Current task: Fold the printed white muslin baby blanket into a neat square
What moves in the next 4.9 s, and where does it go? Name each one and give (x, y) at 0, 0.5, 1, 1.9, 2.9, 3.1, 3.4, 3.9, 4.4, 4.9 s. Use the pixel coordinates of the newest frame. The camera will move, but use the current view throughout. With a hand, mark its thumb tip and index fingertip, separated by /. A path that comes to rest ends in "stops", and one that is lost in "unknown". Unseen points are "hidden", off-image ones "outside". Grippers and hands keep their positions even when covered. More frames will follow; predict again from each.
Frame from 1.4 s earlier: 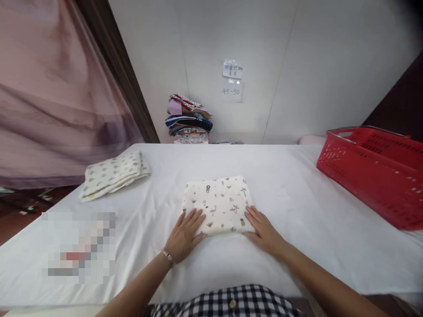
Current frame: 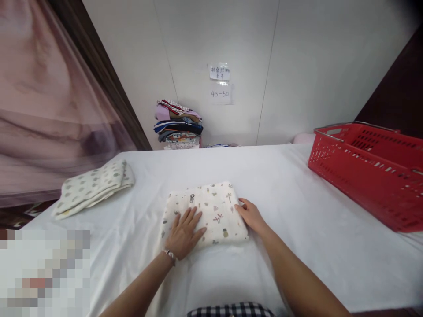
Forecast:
white printed muslin baby blanket: (206, 212) (208, 214) (208, 218) (194, 202) (188, 198) (188, 196) (187, 195) (189, 198) (189, 200) (188, 203)
left hand: (203, 229)/(201, 213) (204, 230)/(202, 214) (169, 222)/(165, 220) (170, 179)/(169, 175) (206, 221)/(203, 206) (207, 212)/(206, 203) (201, 205)/(201, 202) (206, 221)/(205, 206) (182, 234)/(187, 223) (174, 241)/(180, 228)
right hand: (236, 206)/(237, 200) (234, 201)/(238, 188) (229, 197)/(237, 188) (216, 207)/(229, 199) (222, 205)/(230, 191) (221, 206)/(229, 190) (224, 199)/(230, 189) (227, 185)/(223, 192) (220, 191)/(220, 193) (218, 202)/(218, 199)

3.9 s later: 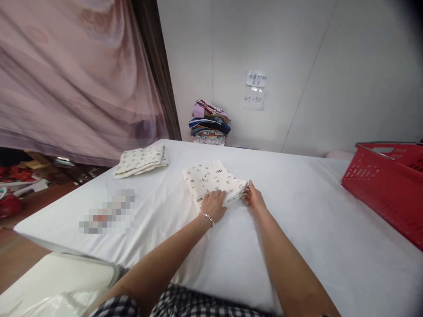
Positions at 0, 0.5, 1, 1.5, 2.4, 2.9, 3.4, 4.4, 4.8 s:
white printed muslin baby blanket: (213, 183) (213, 185) (212, 187) (210, 187) (207, 189) (200, 187) stops
left hand: (225, 208)/(226, 194) (204, 212)/(208, 204) (196, 216)/(202, 206) (194, 215)/(198, 205) (185, 201)/(182, 193) (207, 192)/(206, 192) (220, 191)/(219, 194) stops
right hand: (250, 180)/(244, 186) (242, 184)/(241, 186) (239, 194)/(238, 192) (236, 194)/(236, 197) (229, 199)/(232, 199) (227, 196)/(228, 198) (225, 196)/(225, 195) (225, 199)/(227, 199) (224, 200)/(225, 200)

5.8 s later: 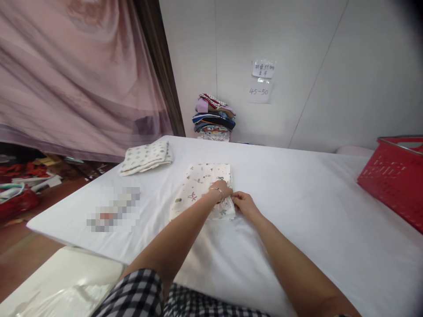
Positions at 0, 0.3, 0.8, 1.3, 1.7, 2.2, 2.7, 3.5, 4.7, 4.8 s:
left hand: (229, 192)/(225, 192) (225, 188)/(223, 192) (223, 189)/(221, 190) (224, 190)/(222, 190) (228, 194)/(223, 195) (223, 191)/(221, 189) (224, 189)/(221, 187) (224, 189)/(220, 187) (218, 185)/(214, 184) (214, 184)/(210, 182)
right hand: (231, 199)/(231, 199) (229, 197)/(230, 202) (230, 197)/(230, 199) (229, 196)/(232, 199) (231, 197)/(230, 198) (229, 195)/(231, 197) (228, 197)/(225, 195) (227, 196)/(229, 197) (230, 184)/(228, 184) (228, 178)/(227, 179)

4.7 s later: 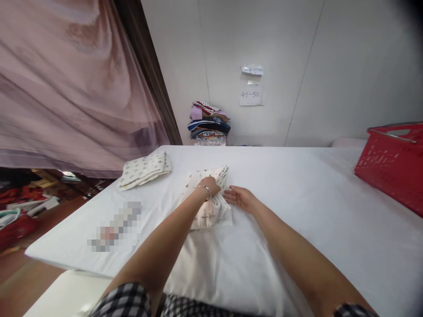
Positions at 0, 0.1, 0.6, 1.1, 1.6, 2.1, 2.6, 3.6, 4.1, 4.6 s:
left hand: (218, 191)/(215, 189) (215, 190)/(211, 188) (220, 192)/(216, 189) (223, 194)/(220, 191) (193, 192)/(187, 186) (218, 199)/(212, 187) (226, 203)/(222, 192) (222, 184)/(219, 183) (220, 181)/(220, 183) (219, 182)/(219, 184)
right hand: (230, 188)/(229, 188) (228, 183)/(227, 183) (221, 166)/(212, 172) (221, 174)/(215, 176) (223, 185)/(220, 181) (219, 186)/(223, 180) (225, 204)/(223, 198) (225, 242)/(221, 240) (229, 243)/(222, 241) (228, 182)/(228, 180)

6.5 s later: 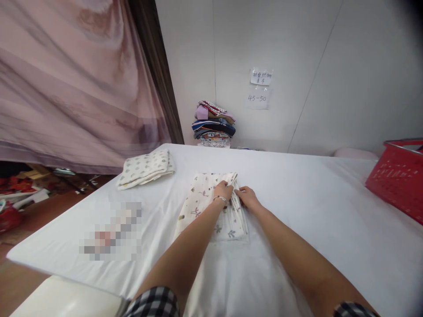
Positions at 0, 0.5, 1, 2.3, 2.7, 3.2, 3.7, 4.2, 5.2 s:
left hand: (230, 187)/(230, 185) (230, 186)/(230, 186) (233, 184)/(235, 186) (230, 207)/(235, 202) (233, 213)/(234, 203) (238, 215)/(234, 204) (239, 221)/(235, 207) (238, 219)/(236, 206) (224, 216)/(221, 204)
right hand: (236, 191)/(237, 191) (235, 183)/(236, 179) (237, 182)/(236, 182) (237, 216)/(236, 197) (242, 221)/(244, 203) (245, 225)/(245, 206) (240, 205)/(243, 191) (243, 208)/(243, 196) (221, 187)/(228, 176)

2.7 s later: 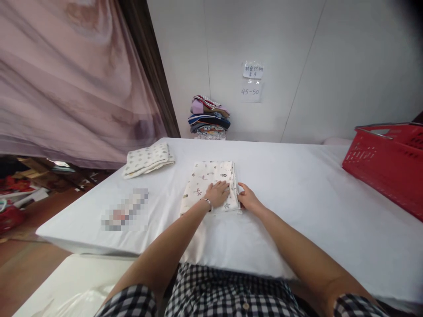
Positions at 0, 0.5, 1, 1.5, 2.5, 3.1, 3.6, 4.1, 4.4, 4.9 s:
left hand: (229, 192)/(230, 185) (232, 192)/(229, 185) (234, 197)/(230, 187) (232, 195)/(231, 186) (221, 194)/(218, 185) (215, 195)/(217, 189) (187, 199)/(184, 198) (190, 215)/(184, 193) (191, 209)/(187, 195) (191, 212)/(188, 196)
right hand: (237, 197)/(238, 184) (239, 200)/(239, 187) (234, 186)/(237, 175) (237, 188)/(237, 179) (218, 171)/(224, 162) (222, 173)/(228, 167) (235, 190)/(239, 182) (237, 210)/(241, 194) (236, 212)/(226, 206) (239, 204)/(229, 202)

